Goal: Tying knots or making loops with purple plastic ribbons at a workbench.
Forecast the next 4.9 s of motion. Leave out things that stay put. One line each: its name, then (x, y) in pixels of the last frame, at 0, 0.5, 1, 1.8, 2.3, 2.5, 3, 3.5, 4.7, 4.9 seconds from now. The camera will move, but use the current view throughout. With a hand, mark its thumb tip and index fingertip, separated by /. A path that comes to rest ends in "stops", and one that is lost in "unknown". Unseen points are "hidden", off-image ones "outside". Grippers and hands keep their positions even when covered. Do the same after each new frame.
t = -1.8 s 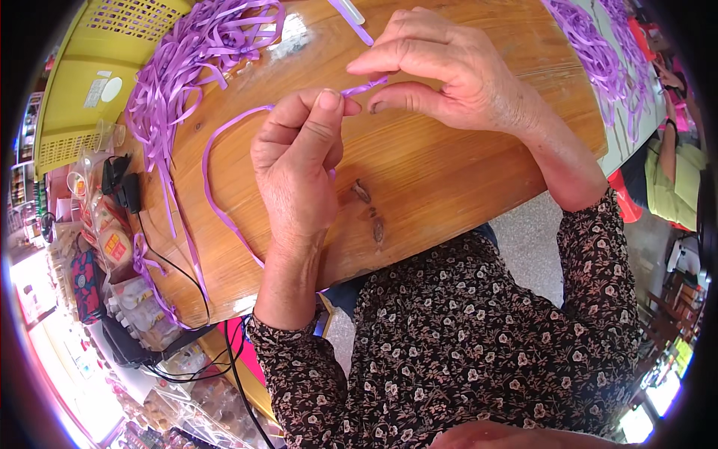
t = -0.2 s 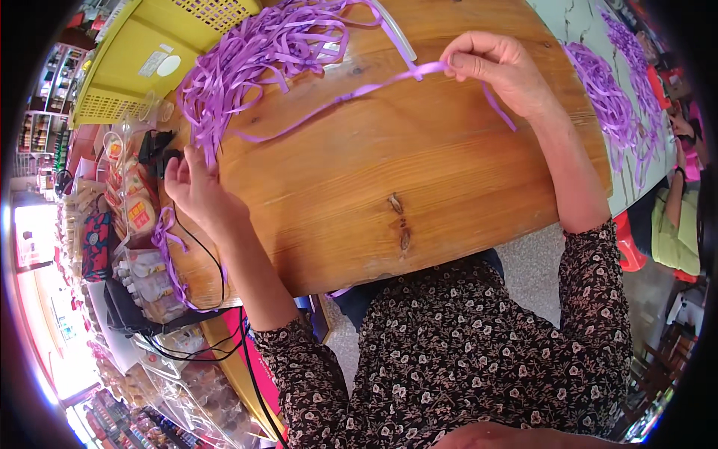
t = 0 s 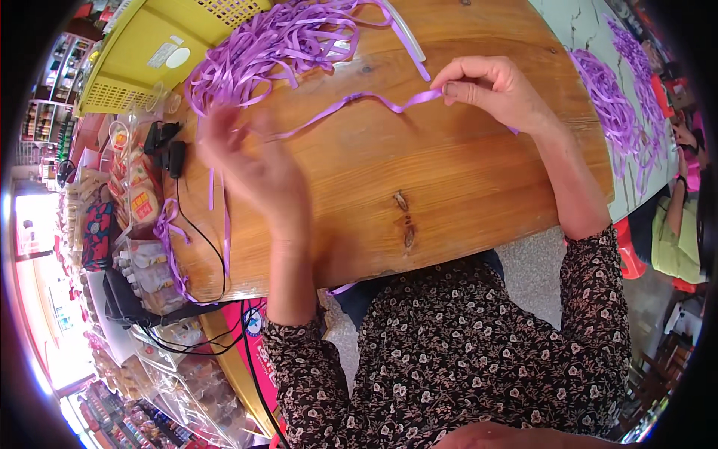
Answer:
purple ribbon with a small clasp: (352, 97) (359, 78) (335, 125) (411, 98) (411, 116) (416, 112) (407, 91) (388, 93) (395, 97) (397, 99)
left hand: (268, 112)/(230, 103) (349, 90)/(343, 87) (428, 116)/(433, 107) (399, 109)/(401, 104) (400, 108)/(402, 108) (402, 108)/(400, 103) (406, 110)/(405, 100) (409, 115)/(409, 113) (394, 107)/(399, 101) (394, 109)/(399, 103)
right hand: (448, 89)/(438, 88) (457, 77)/(450, 70) (438, 110)/(424, 90) (441, 102)/(425, 80) (437, 120)/(429, 114) (436, 122)/(419, 115) (430, 105)/(411, 86) (423, 110)/(412, 99) (421, 115)/(429, 101) (425, 114)/(428, 107)

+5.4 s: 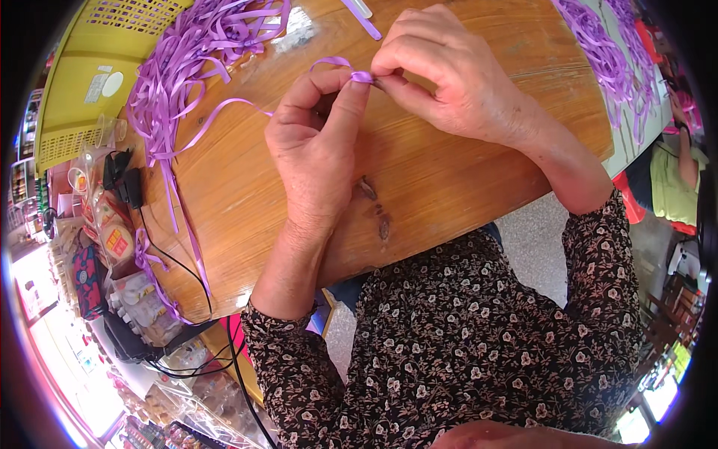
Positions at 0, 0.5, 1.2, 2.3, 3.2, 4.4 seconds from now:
purple ribbon with a small clasp: (334, 61) (336, 62) (336, 62) (349, 70) (361, 107) (345, 83)
left hand: (360, 83)/(361, 77) (363, 85)/(365, 75) (367, 83)/(364, 80) (343, 76)/(356, 71) (349, 77)/(355, 74) (332, 80)/(336, 73)
right hand: (392, 69)/(388, 58) (398, 60)/(385, 55) (393, 83)/(389, 73) (388, 77)/(384, 70) (404, 62)/(395, 49) (394, 64)/(379, 38)

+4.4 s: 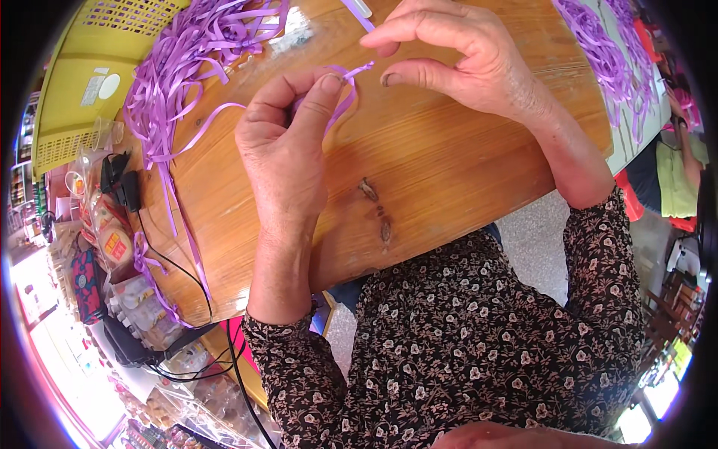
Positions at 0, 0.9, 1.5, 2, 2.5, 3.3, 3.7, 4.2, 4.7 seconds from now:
purple ribbon with a small clasp: (349, 81) (326, 65) (325, 52) (365, 85) (361, 61) (353, 42) (322, 53) (311, 75) (349, 130)
left hand: (335, 78)/(340, 71) (337, 74)/(332, 72) (304, 67)/(296, 41) (340, 63)/(340, 31) (328, 86)/(326, 78) (164, 230)/(160, 228) (156, 232)/(149, 227) (154, 227)/(157, 214) (219, 175)/(206, 149)
right hand: (400, 62)/(385, 36) outside outside (380, 103)/(360, 69) (413, 43)/(406, 32) outside outside (617, 9)/outside (466, 33)/outside

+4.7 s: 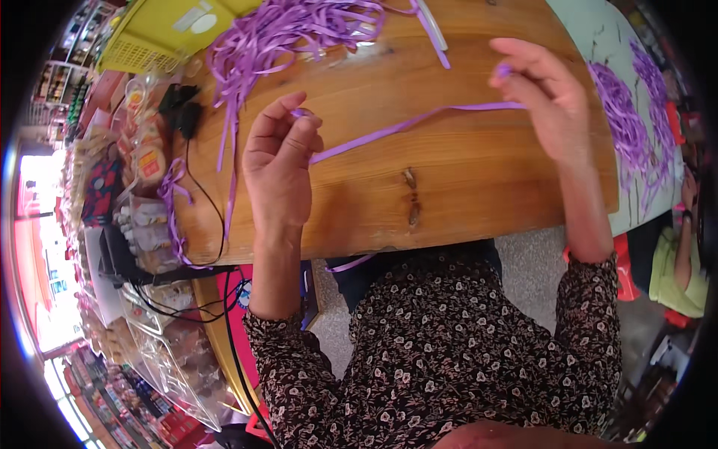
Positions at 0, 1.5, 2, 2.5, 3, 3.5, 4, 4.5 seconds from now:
purple ribbon with a small clasp: (415, 120) (430, 133) (406, 103) (412, 102) stops
left hand: (303, 120)/(299, 98) (421, 137)/(425, 132) (415, 133)/(418, 129) (401, 126)/(403, 115) (405, 130)/(407, 115) (412, 132)/(411, 117) (415, 136)/(415, 120) (416, 136)/(416, 121)
right hand: (509, 78)/(496, 47) (435, 143)/(429, 124) (434, 129)/(427, 115) (438, 123)/(430, 95) (440, 122)/(429, 106) (440, 130)/(424, 109) (444, 126)/(433, 109) (446, 125)/(436, 116)

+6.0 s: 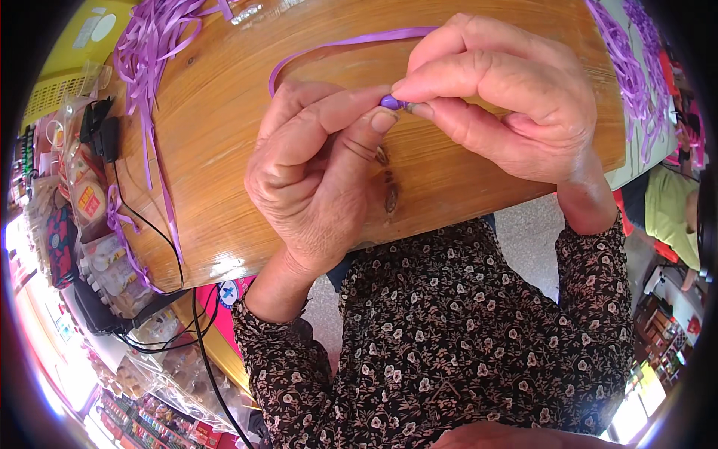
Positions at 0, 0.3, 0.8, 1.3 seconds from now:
right hand: (457, 97)/(435, 74) (433, 97)/(417, 78) (430, 95)/(409, 56) (415, 88)/(404, 65)

